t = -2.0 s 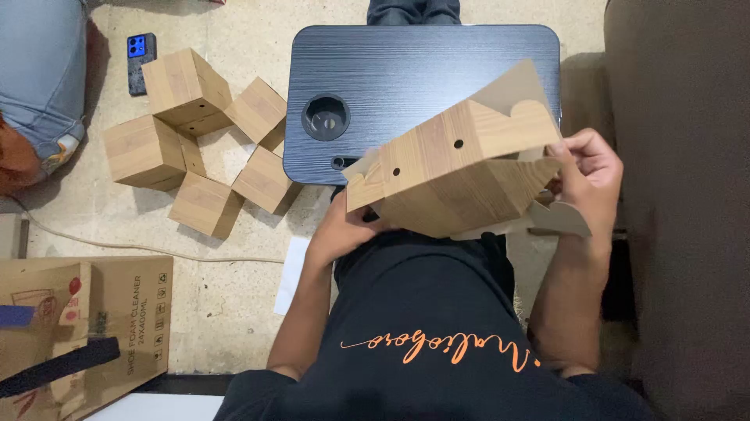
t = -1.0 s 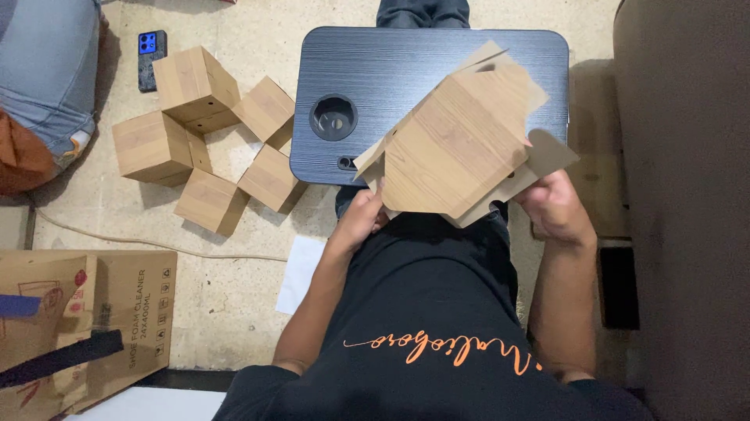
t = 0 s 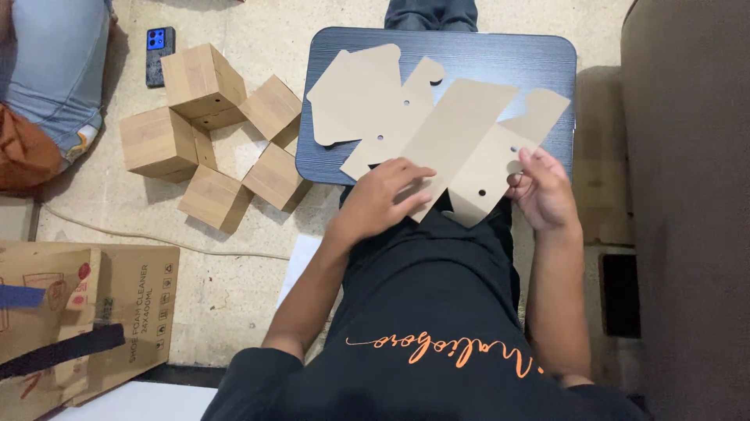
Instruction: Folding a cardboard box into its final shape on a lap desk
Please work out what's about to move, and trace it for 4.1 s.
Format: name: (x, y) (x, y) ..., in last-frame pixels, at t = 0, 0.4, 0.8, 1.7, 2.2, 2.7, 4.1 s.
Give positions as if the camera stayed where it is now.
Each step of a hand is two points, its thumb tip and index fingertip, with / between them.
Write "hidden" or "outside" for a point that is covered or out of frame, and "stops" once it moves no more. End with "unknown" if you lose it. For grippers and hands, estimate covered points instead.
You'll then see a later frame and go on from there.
wood-grain cardboard box blank: (439, 129) (420, 107) (412, 102) stops
left hand: (429, 200)/(434, 174) (462, 183)/(463, 150) (461, 144)/(455, 107) (447, 144)/(454, 129) (456, 155)/(455, 128) (458, 153)/(459, 123) (458, 150)/(455, 120)
right hand: (526, 153)/(513, 148) (511, 151)/(507, 123) (458, 171)/(458, 145) (452, 171)/(449, 159) (460, 165)/(460, 169) stops

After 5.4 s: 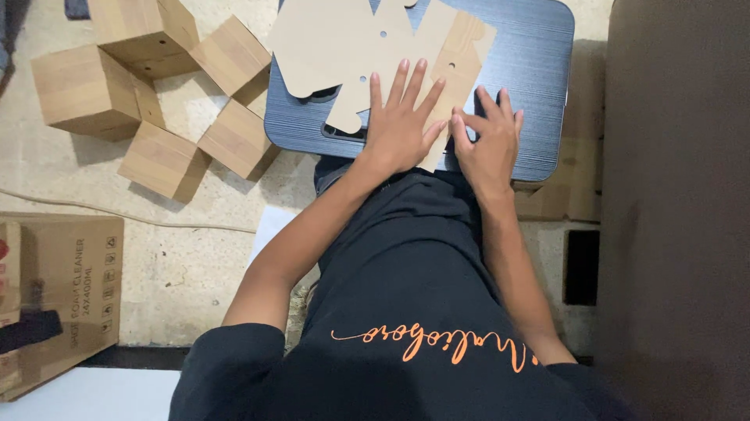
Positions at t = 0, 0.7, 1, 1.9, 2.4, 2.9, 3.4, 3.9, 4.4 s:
right hand: (455, 119)/(451, 114) (475, 72)/(472, 67) (475, 65)/(471, 65) (455, 138)/(447, 127) (464, 114)/(457, 104) (473, 81)/(465, 75) (471, 81)/(463, 76) (453, 131)/(448, 120) (453, 131)/(447, 118)

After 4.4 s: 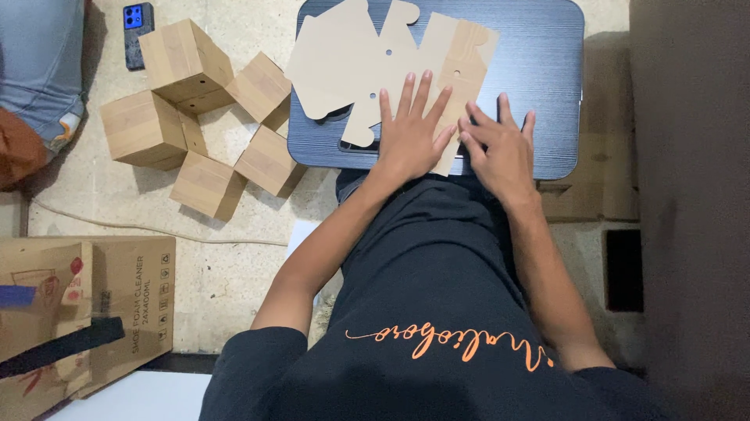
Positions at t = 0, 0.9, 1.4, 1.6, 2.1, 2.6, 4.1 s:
wood-grain cardboard box blank: (396, 72) (395, 73) (426, 73) (445, 78) (533, 52) (476, 86) (453, 87)
left hand: (453, 128)/(450, 86) (450, 120)/(428, 104) (436, 95)/(438, 103) (455, 111)/(452, 119) (435, 115)/(421, 115) (446, 140)/(439, 172) (443, 125)/(437, 162)
right hand: (464, 136)/(457, 123) (492, 81)/(489, 77) (487, 111)/(476, 130) (479, 123)/(479, 144) (518, 109)/(514, 124) (445, 154)/(455, 178) (529, 126)/(469, 158)

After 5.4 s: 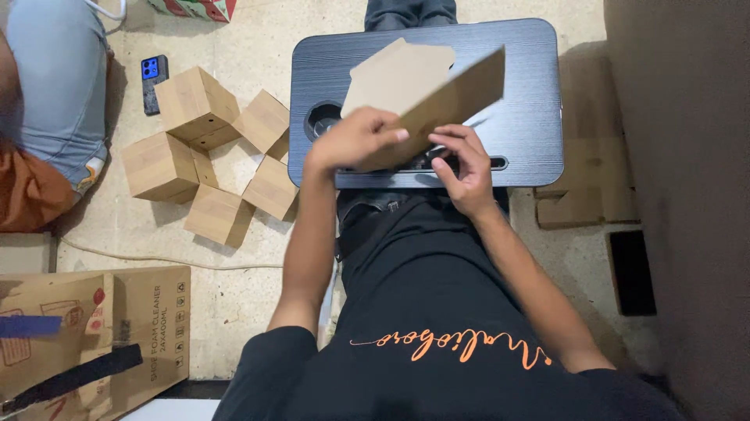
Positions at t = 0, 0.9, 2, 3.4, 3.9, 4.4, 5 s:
left hand: (401, 137)/(395, 143) (432, 121)/(414, 87) (442, 132)/(422, 93) stops
right hand: (432, 158)/(432, 134) (436, 163)/(432, 158) (484, 119)/(481, 119) (469, 133)/(470, 132) (471, 133)/(469, 137) (450, 154)/(448, 151) (487, 119)/(484, 121)

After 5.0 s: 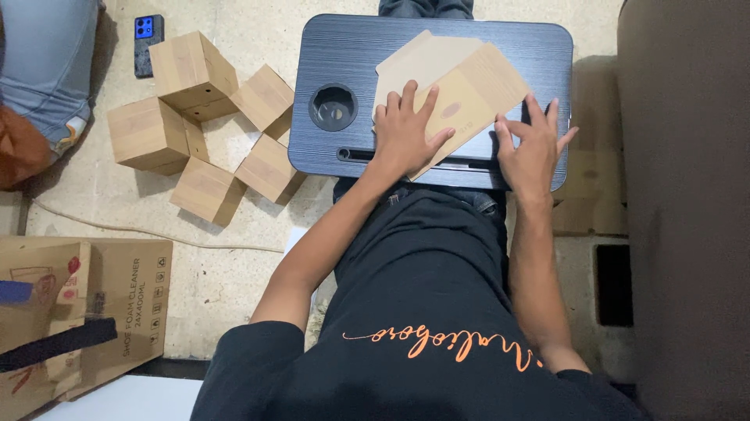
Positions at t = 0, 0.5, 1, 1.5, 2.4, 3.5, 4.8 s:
wood-grain cardboard box blank: (451, 94) (451, 94) (452, 94) (451, 95) (484, 83) (463, 109) (436, 110)
left hand: (455, 131)/(433, 90) (454, 132)/(434, 90) (455, 132)/(434, 90) (454, 131)/(434, 89) (439, 114)/(440, 87) (452, 146)/(459, 119) (450, 137)/(442, 99)
right hand: (499, 122)/(495, 124) (463, 154)/(461, 151) (473, 139)/(469, 137) (475, 138)/(479, 121) (471, 148)/(473, 157) (552, 142)/(547, 115) (468, 161)/(466, 153)

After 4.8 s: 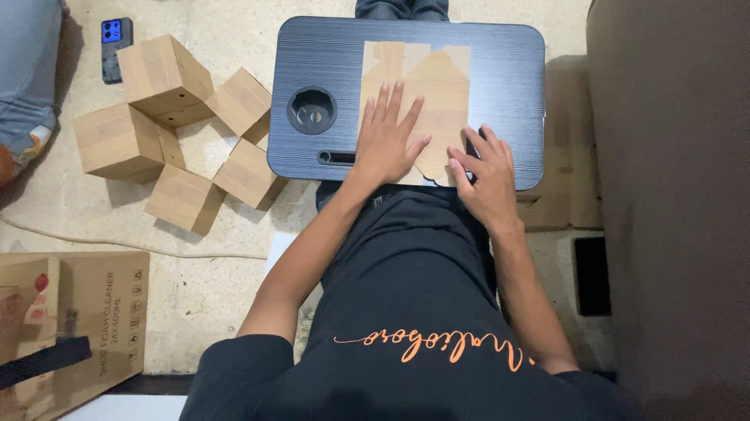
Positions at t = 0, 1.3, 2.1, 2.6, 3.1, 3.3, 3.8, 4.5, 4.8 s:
wood-grain cardboard box blank: (416, 111) (413, 110) (411, 113) (412, 112) (413, 110) (413, 111) (414, 112) (421, 115) (455, 88)
left hand: (431, 137)/(422, 100) (427, 134)/(429, 100) (427, 136)/(426, 101) (427, 138)/(426, 103) (428, 137)/(427, 102) (427, 138)/(428, 103) (427, 140)/(428, 103) (427, 142)/(427, 107) (369, 106)/(366, 85)
right hand: (450, 161)/(447, 153) (464, 84)/(459, 92) (455, 135)/(459, 115) (450, 161)/(458, 140) (438, 130)/(478, 96) (438, 126)/(461, 107) (425, 135)/(433, 105) (448, 148)/(456, 156) (465, 134)/(472, 139)

